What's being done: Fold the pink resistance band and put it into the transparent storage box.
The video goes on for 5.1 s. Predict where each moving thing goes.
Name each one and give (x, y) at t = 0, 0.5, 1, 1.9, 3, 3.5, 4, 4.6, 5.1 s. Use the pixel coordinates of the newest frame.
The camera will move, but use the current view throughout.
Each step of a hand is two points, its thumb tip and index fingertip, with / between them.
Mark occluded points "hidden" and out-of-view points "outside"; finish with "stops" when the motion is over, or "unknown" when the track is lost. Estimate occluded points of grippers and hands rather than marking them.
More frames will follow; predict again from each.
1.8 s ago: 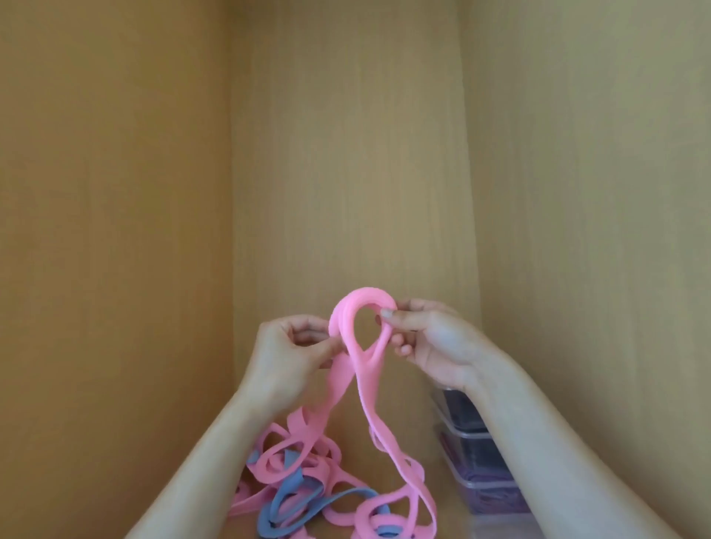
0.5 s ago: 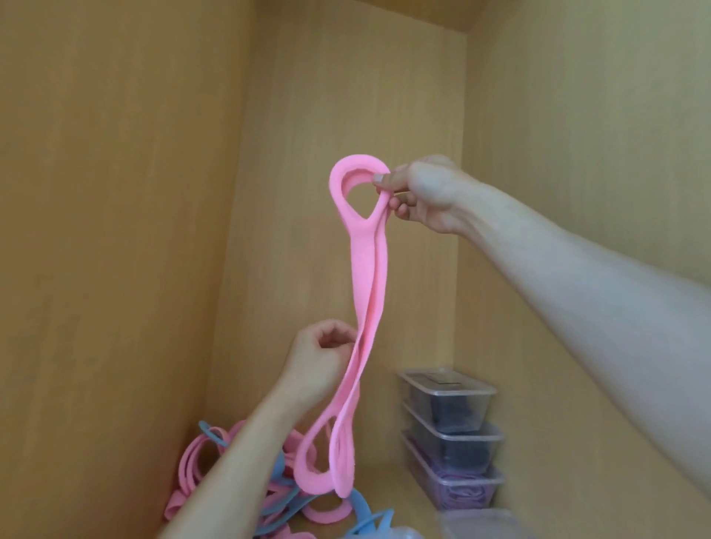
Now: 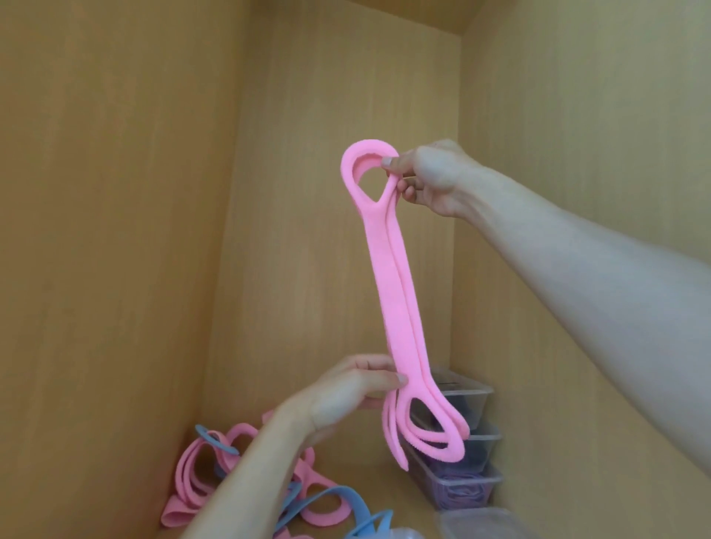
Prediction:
bunch of pink resistance bands: (396, 300) (397, 299) (398, 287) (403, 290) (411, 285) (390, 335) (367, 390) (325, 394) (333, 405)
left hand: (401, 381)/(416, 378) (393, 399)/(403, 397) (371, 391)/(377, 400) (358, 400)/(366, 394) (347, 381)/(354, 368) unknown
right hand: (384, 170)/(385, 172) (404, 172)/(408, 171) (424, 163)/(430, 162) (420, 159)/(424, 159) (467, 184)/(473, 179) unknown

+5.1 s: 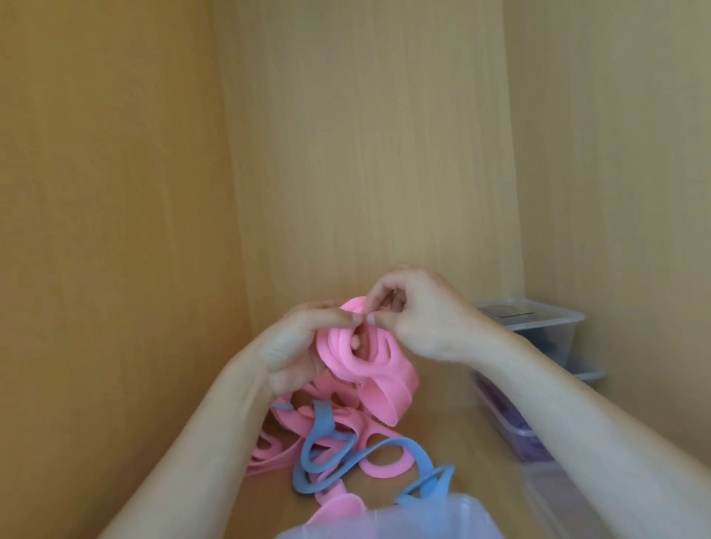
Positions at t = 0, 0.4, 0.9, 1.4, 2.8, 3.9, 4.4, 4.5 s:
bunch of pink resistance bands: (369, 358) (396, 388) (409, 371) (408, 307) (394, 290) (369, 280) (369, 281) (378, 285)
left hand: (358, 324)/(363, 319) (367, 340)/(387, 310) (381, 324)/(381, 292) (411, 364)/(402, 322) (380, 339)/(384, 319) (368, 292)/(363, 283) (363, 289)/(352, 268) (368, 286)/(370, 276)
right hand: (368, 318)/(368, 313) (370, 334)/(381, 309) (390, 316)/(407, 293) (419, 255)/(443, 240) (415, 274)/(414, 270) (384, 272)/(383, 263) (389, 284)/(383, 268) (393, 290)/(389, 277)

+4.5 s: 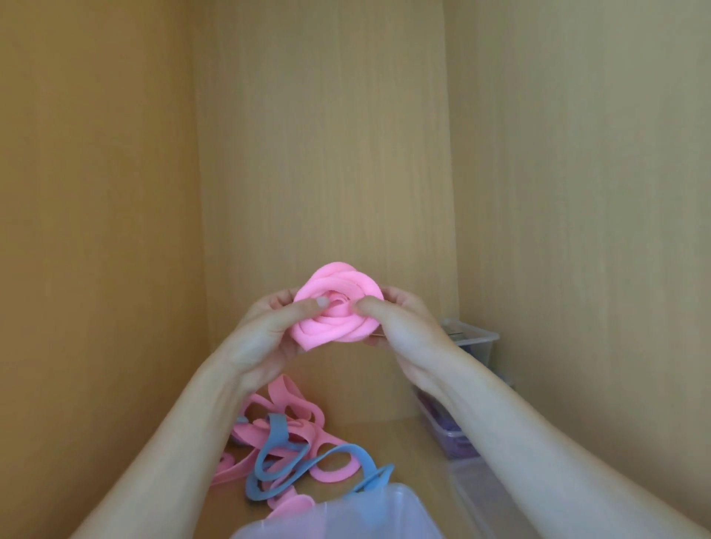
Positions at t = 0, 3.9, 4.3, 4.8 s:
transparent box lid: (487, 498) (484, 477) (416, 429) (373, 536)
right hand: (350, 310)/(346, 299) (472, 410)/(471, 422) (441, 360)/(440, 362) (349, 453)/(344, 463)

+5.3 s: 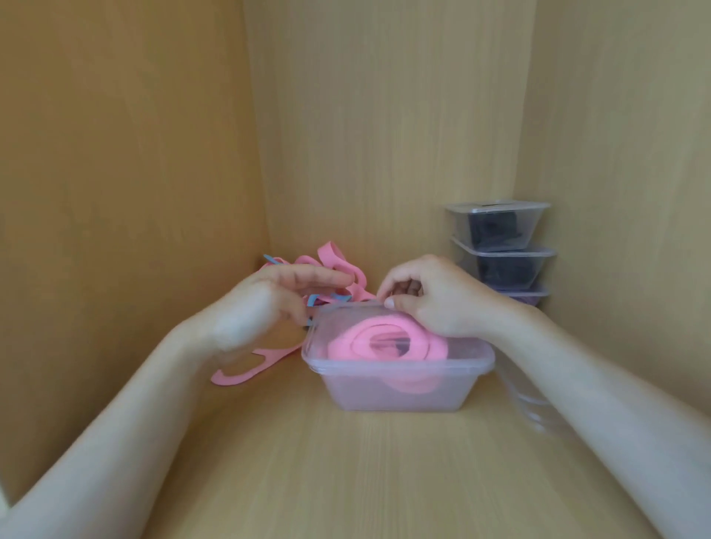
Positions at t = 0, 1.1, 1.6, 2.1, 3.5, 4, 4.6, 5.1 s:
bunch of pink resistance bands: (389, 347) (389, 347) (389, 347) (389, 347) (392, 325) (392, 313) (353, 259) (363, 239)
transparent storage box: (398, 361) (398, 361) (398, 361) (398, 361) (397, 329) (401, 316) (359, 259) (369, 240)
transparent box lid: (398, 335) (401, 338) (400, 339) (404, 336) (397, 304) (401, 291) (359, 232) (366, 211)
left hand: (316, 318)/(348, 292) (399, 328)/(394, 297) (384, 335)/(388, 300) (397, 330)/(395, 298) unknown
right hand: (385, 298)/(379, 307) (393, 300)/(424, 316) unknown

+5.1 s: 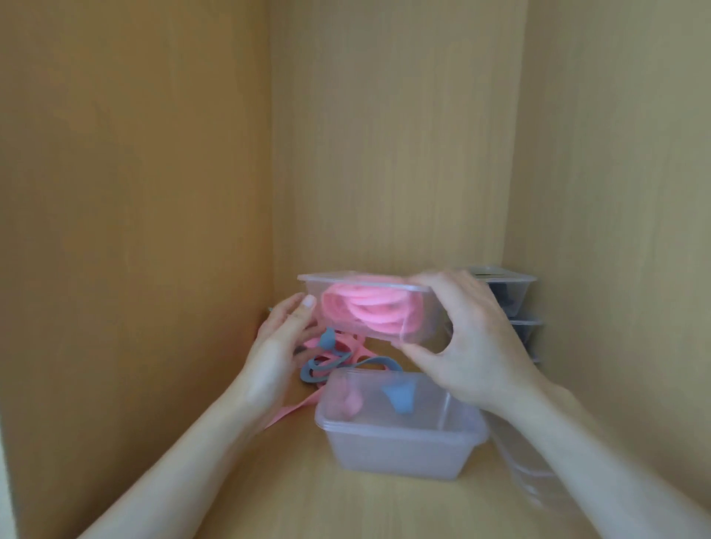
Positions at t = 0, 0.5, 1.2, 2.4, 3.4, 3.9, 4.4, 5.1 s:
bunch of pink resistance bands: (372, 306) (476, 246) (501, 255) stops
transparent storage box: (378, 307) (489, 249) (504, 257) stops
transparent box lid: (375, 280) (490, 227) (506, 240) stops
pink resistance band: (298, 408) (298, 408) (298, 408) (299, 362) (456, 281) (428, 307) (435, 300) (431, 311)
pink resistance band: hidden (341, 319) (341, 319) (341, 319) (341, 319) (356, 329) (360, 291) (353, 294)
left hand: (317, 297)/(314, 296) (322, 329)/(327, 318) (281, 351)/(298, 343) (299, 351)/(314, 349) (319, 280)/(322, 288) (344, 324)/(355, 319) (349, 249)/(363, 236) (337, 272)/(358, 243)
right hand: (399, 340)/(405, 288) (463, 266)/(468, 226) (381, 312)/(385, 317) (382, 347)/(378, 357) (395, 239)/(387, 238) (401, 247)/(399, 255) (416, 259)/(411, 250) (396, 267)/(380, 261)

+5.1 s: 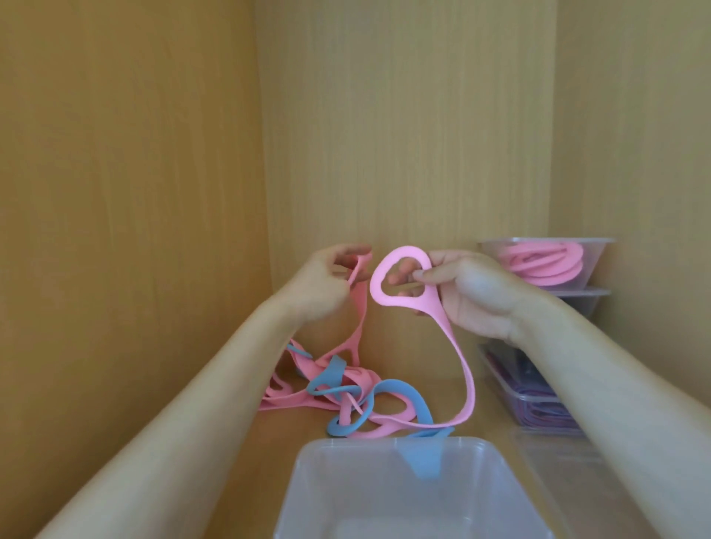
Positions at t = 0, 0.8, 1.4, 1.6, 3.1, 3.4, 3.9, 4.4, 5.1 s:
pink resistance band: (461, 356) (424, 332) (431, 345) (428, 328) (452, 323) (439, 318) (432, 317) (422, 331) (400, 310)
pink resistance band: (361, 317) (386, 318) (407, 334) (397, 328) (427, 317) (409, 304) (416, 321) (398, 327) (388, 306)
pink resistance band: hidden hidden hidden hidden (333, 333) (341, 310) (381, 328) (376, 338) (369, 309)
left hand: (340, 289)/(364, 253) (376, 266)/(371, 265) (393, 294)/(398, 291) (348, 315)/(360, 321) (323, 280)/(320, 280) (342, 236)/(335, 237) (381, 233)/(395, 242) (382, 231)/(393, 235) (358, 198)/(375, 196)
right hand: (412, 281)/(391, 275) (418, 252)/(408, 243) (419, 262)/(416, 264) (439, 232)/(437, 233) (433, 219)/(433, 223) (425, 222)/(421, 226) (423, 232)/(421, 241) (409, 242)/(403, 235) (400, 188)/(406, 196)

